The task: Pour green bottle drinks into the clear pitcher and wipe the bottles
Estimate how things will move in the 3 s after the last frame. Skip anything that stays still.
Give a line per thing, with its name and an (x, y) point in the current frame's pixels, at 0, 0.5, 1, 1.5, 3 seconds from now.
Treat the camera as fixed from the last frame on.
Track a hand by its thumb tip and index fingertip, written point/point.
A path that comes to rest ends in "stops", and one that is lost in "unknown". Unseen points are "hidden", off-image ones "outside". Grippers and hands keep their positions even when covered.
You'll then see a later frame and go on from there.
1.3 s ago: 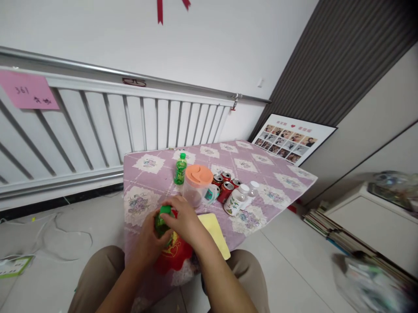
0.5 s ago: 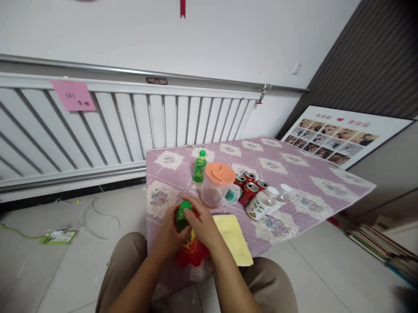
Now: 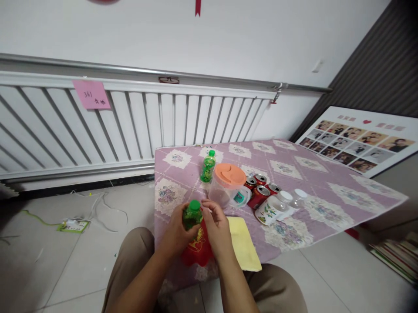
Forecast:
yellow cloth: (243, 243) (243, 243) (243, 243) hidden (194, 204)

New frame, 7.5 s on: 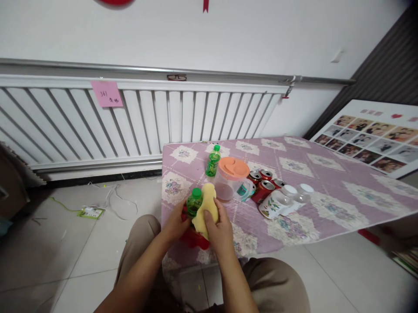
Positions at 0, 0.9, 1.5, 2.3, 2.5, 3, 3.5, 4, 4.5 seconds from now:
green tea bottle: (193, 205) (194, 205) (195, 206) (196, 207) (195, 206) (194, 201) (192, 196) (191, 196) (219, 209)
yellow cloth: (206, 211) (205, 212) (205, 217) (209, 212) (207, 212) (205, 214) (203, 231) (238, 236) (230, 234)
right hand: (206, 211)/(211, 198) (204, 213)/(209, 201) (205, 216)/(209, 204) (209, 212)/(215, 201) (205, 213)/(212, 201) (205, 215)/(210, 202) (212, 214)/(202, 212) (248, 233)/(246, 219) (234, 235)/(238, 219)

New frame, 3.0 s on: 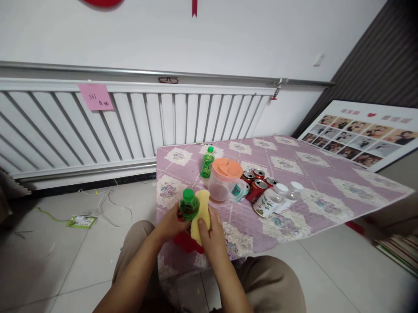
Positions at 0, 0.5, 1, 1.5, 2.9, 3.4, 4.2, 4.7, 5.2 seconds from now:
green tea bottle: (189, 205) (187, 200) (186, 200) (214, 212) (311, 218) (307, 215) stops
yellow cloth: (201, 217) (199, 234) (234, 237) (225, 236) (231, 236) stops
right hand: (201, 219)/(205, 204) (207, 217)/(198, 215) (244, 233)/(241, 220) (230, 236)/(233, 220) (295, 222)/(305, 220) (292, 221)/(311, 218) (270, 233)/(266, 232) (250, 218)/(247, 219) (247, 216)/(245, 218)

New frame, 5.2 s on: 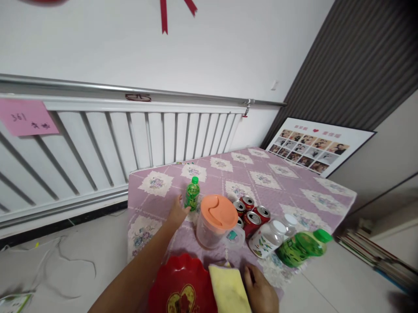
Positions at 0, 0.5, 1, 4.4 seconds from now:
left hand: (188, 208)/(182, 194) (175, 200)/(172, 197) (174, 201)/(174, 203) unknown

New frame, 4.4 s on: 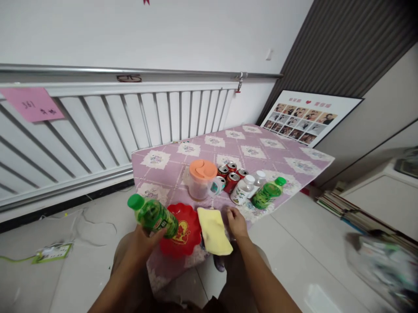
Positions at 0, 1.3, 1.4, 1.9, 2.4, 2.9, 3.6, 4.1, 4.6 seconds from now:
green tea bottle: hidden (183, 259) (182, 258) (185, 257) (185, 253) (163, 230) (176, 221) (179, 217) (181, 216)
green bottle cap: hidden (202, 274) (200, 275) (205, 267) (203, 267) (234, 229) (226, 219) stops
right hand: (225, 208)/(228, 206) (204, 279)/(192, 262) (203, 280)/(189, 264) (199, 272)/(196, 254) (200, 269)/(191, 253) (228, 231)/(230, 225) (224, 218)/(224, 215) (217, 183)/(217, 183) (211, 175)/(212, 174)

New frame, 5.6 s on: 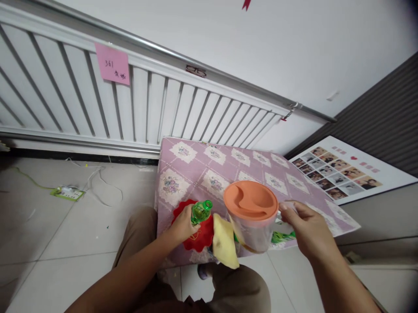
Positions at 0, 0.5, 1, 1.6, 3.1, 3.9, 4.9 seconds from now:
clear pitcher with orange lid: (252, 216) (243, 214) (241, 210) (238, 206) stops
right hand: (276, 204)/(279, 212) (260, 200)/(266, 206) (254, 196)/(262, 203) (248, 194)/(256, 199) (245, 192)/(254, 198) stops

